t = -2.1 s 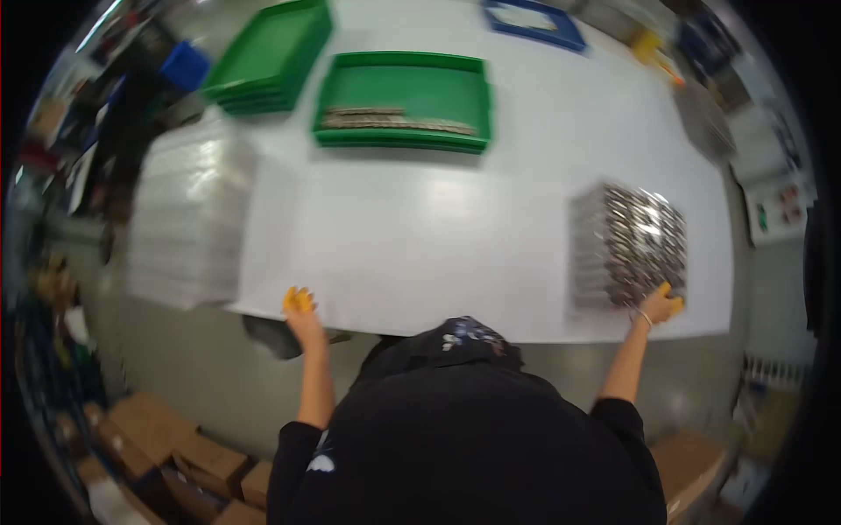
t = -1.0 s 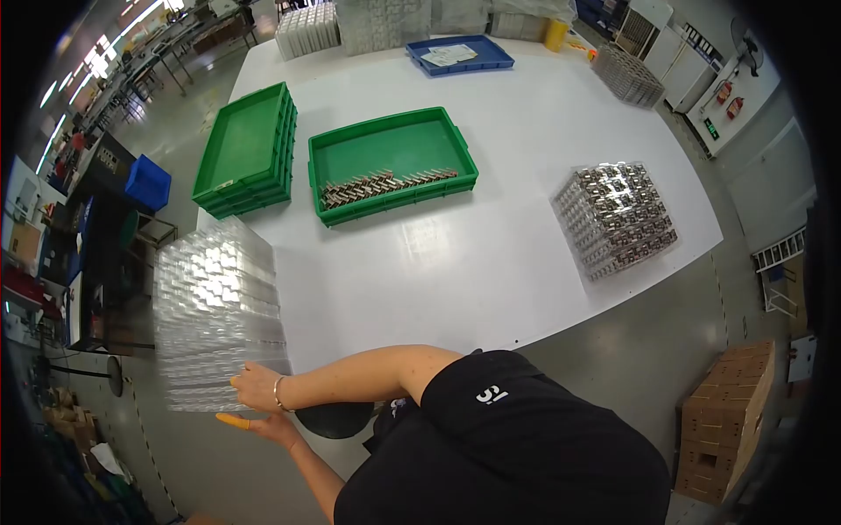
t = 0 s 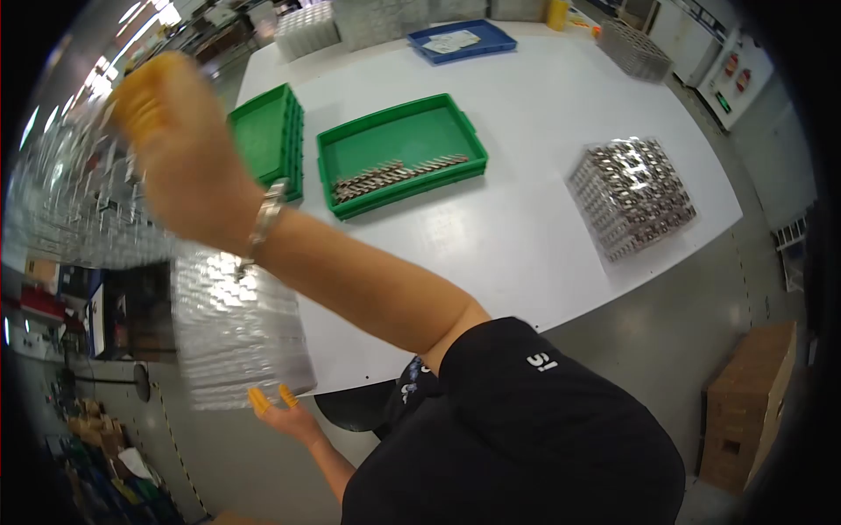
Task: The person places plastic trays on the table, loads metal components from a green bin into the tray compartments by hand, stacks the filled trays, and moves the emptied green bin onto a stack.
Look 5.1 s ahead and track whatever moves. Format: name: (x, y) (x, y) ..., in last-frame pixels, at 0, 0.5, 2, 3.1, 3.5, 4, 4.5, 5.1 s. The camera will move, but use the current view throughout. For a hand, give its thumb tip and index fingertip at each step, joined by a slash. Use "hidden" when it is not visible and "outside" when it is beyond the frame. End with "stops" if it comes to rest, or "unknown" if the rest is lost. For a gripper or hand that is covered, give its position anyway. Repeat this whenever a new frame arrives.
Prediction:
clear plastic compartment tray: (85, 177) (398, 258) (438, 272) stops
bunch of metal components: (386, 168) (386, 168) (386, 168) (377, 161) (353, 239) (386, 317) (365, 324) (367, 324)
bunch of metal components: (352, 181) (352, 181) (352, 181) (352, 181) (352, 181) (349, 190) (374, 233) (379, 253)
left hand: (276, 390)/(250, 389) (323, 326)/(326, 322) (460, 285)/(445, 260) (374, 233)/(375, 228) (330, 235)/(351, 217) (359, 305)/(372, 290) (335, 316)/(352, 298) (336, 317)/(352, 300)
right hand: (130, 103)/(129, 103) (540, 237)/(528, 241) (396, 150)/(394, 150) (369, 157)/(372, 157) (337, 216)/(338, 217) (341, 183)/(342, 179) (368, 227)/(364, 228) (377, 255)/(362, 246)

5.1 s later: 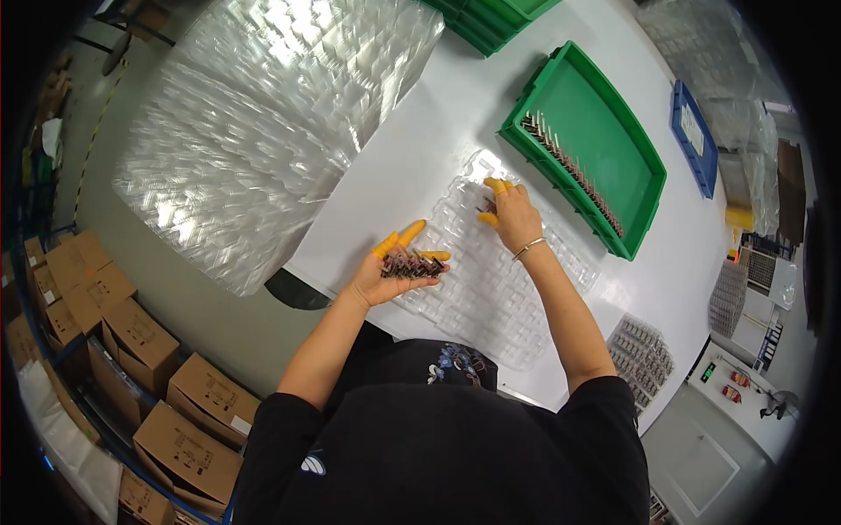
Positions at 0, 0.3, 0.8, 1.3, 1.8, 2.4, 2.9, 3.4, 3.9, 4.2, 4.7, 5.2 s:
bunch of metal components: (413, 265) (412, 265) (412, 265) (398, 290) (392, 306) (397, 331) (421, 338) (430, 330) hidden hidden hidden hidden
bunch of metal components: (490, 206) (495, 205) (488, 222) (462, 252) (445, 272) (460, 236) stops
right hand: (491, 214)/(490, 187) (490, 218)/(496, 188) (479, 238)/(482, 206) (448, 260)/(451, 239) (444, 279)/(446, 272) (419, 319)/(423, 311) (454, 325)/(457, 319) (473, 312)/(473, 304) (496, 282)/(499, 272) (608, 235)/(612, 225) (608, 213)/(609, 204) (611, 211)/(610, 205)

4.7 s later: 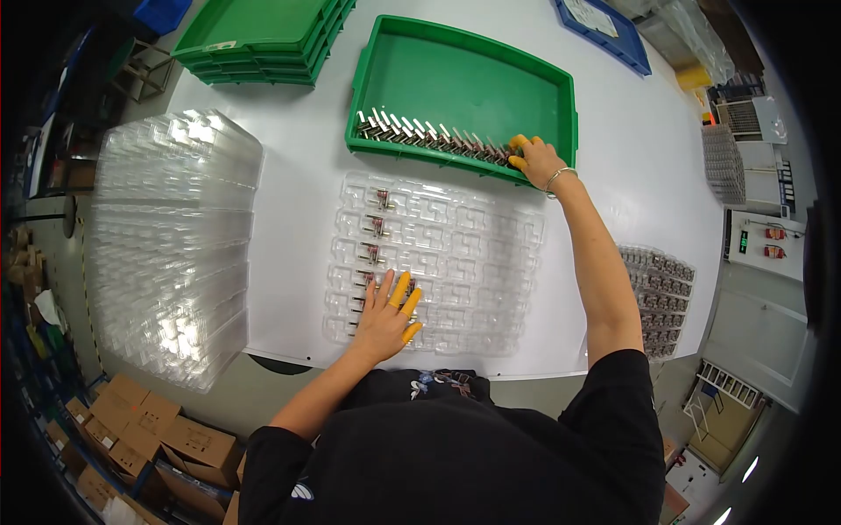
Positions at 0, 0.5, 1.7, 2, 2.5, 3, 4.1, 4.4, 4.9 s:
bunch of metal components: (506, 156) (508, 157) (413, 305) (402, 332) (388, 338) (389, 337) (425, 292) (431, 302) (428, 331)
bunch of metal components: (465, 146) (465, 146) (462, 142) (448, 196) (432, 228) (430, 201) (421, 231) stops
left hand: (419, 323)/(419, 291) (463, 278)/(464, 249) (399, 288)/(437, 280) (393, 314)/(425, 310) (384, 317)/(416, 312) (389, 315)/(422, 308) (418, 271)/(444, 262) (423, 280)/(450, 270) (428, 304)/(455, 303)
right hand: (516, 157)/(514, 145) (518, 153)/(517, 146) (471, 138)/(471, 138) (456, 193)/(452, 188) (425, 239)/(418, 214) (428, 217)/(416, 188) (468, 243)/(467, 235) (455, 285)/(452, 278) (453, 307)/(451, 300)

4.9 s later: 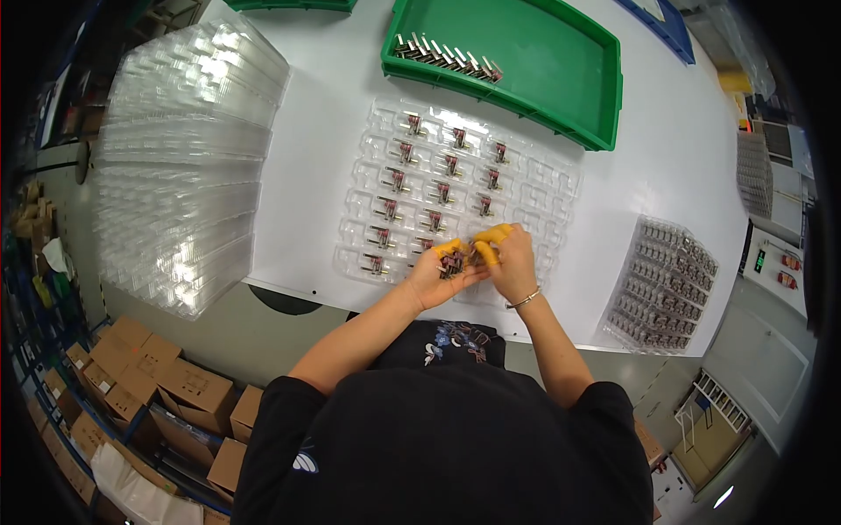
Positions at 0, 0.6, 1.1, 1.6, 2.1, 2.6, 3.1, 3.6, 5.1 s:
bunch of metal components: (455, 262) (448, 292) (461, 279) (463, 282) (479, 216) stops
bunch of metal components: (477, 67) (477, 67) (477, 67) (477, 67) (477, 67) (466, 65) (462, 62) (400, 141) (453, 229)
bunch of metal components: (417, 50) (417, 50) (417, 50) (417, 50) (417, 50) (417, 50) (417, 50) (417, 50) (536, 172)
left hand: (452, 242)/(482, 245) (460, 266)/(484, 281) (454, 278)/(456, 278) (467, 254)/(484, 232) (469, 282)/(480, 246) (459, 296)/(473, 276) (469, 247)/(476, 216) (377, 101)/(422, 95) (440, 212)/(472, 206)
right hand: (480, 248)/(479, 239) (473, 262)/(472, 252) (470, 283)/(472, 274) (472, 281)/(477, 277) (496, 241)/(497, 228) (474, 52)/(472, 42) (463, 50)/(467, 48) (409, 107)/(414, 101) (541, 184)/(530, 163)

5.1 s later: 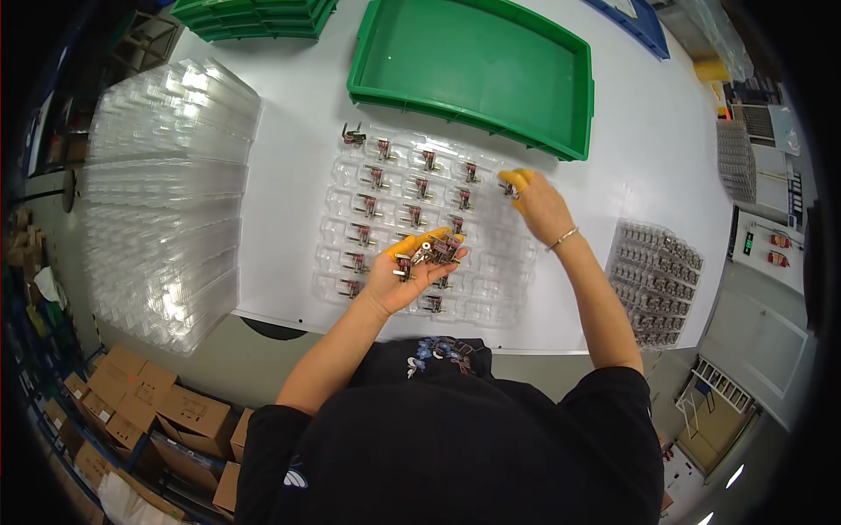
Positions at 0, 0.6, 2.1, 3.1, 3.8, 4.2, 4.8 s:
bunch of metal components: (428, 253) (442, 259) (444, 315) (474, 300) (520, 320) (508, 314) (506, 313)
bunch of metal components: (509, 189) (498, 234) (500, 210) stops
small metal component: (353, 134) (353, 134) (353, 134) (353, 134) (349, 132) (344, 140) (499, 308)
left hand: (413, 240)/(445, 231) (431, 248)/(457, 242) (452, 301)/(470, 297) (490, 267)/(502, 270) (354, 134)/(338, 114) (348, 149)/(346, 131) (469, 309)/(482, 272)
right hand: (515, 201)/(502, 181) (493, 244)/(487, 221) (468, 315)/(471, 303) (482, 302)/(484, 289) (530, 324)/(534, 315) (514, 318)/(518, 309) (502, 306)/(503, 297)

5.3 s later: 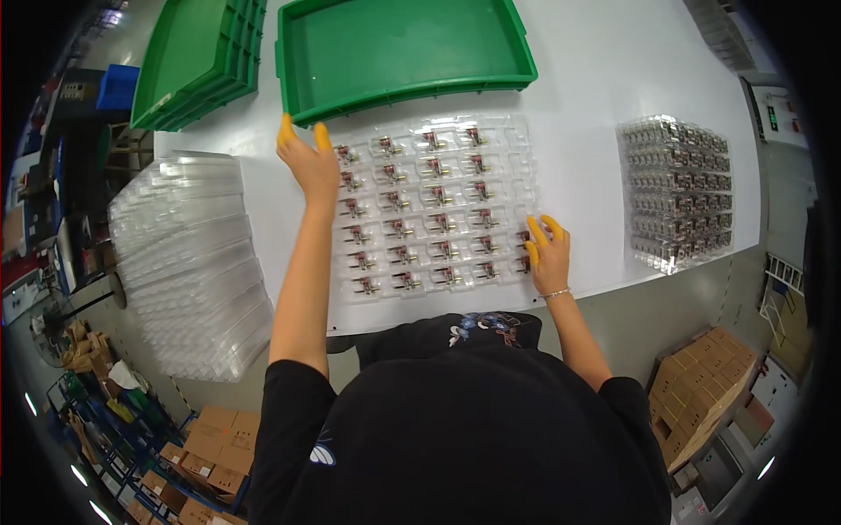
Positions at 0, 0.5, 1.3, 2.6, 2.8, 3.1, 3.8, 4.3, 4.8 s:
green plastic bin: (405, 47) (398, 43) (145, 32) (158, 11) stops
bunch of metal components: hidden hidden (418, 5) (418, 5) (418, 5) (404, 14) (396, 1) (363, 118) (377, 160)
left hand: (322, 128)/(290, 117) (293, 91)/(281, 78) (157, 78)/(155, 90) (221, 52)/(194, 42) (347, 89)/(331, 60) (440, 176)/(434, 142) (378, 112)/(371, 97) (337, 116)/(377, 101) (353, 155)/(396, 143)
right hand: (523, 241)/(527, 221) (501, 253)/(514, 220) unknown

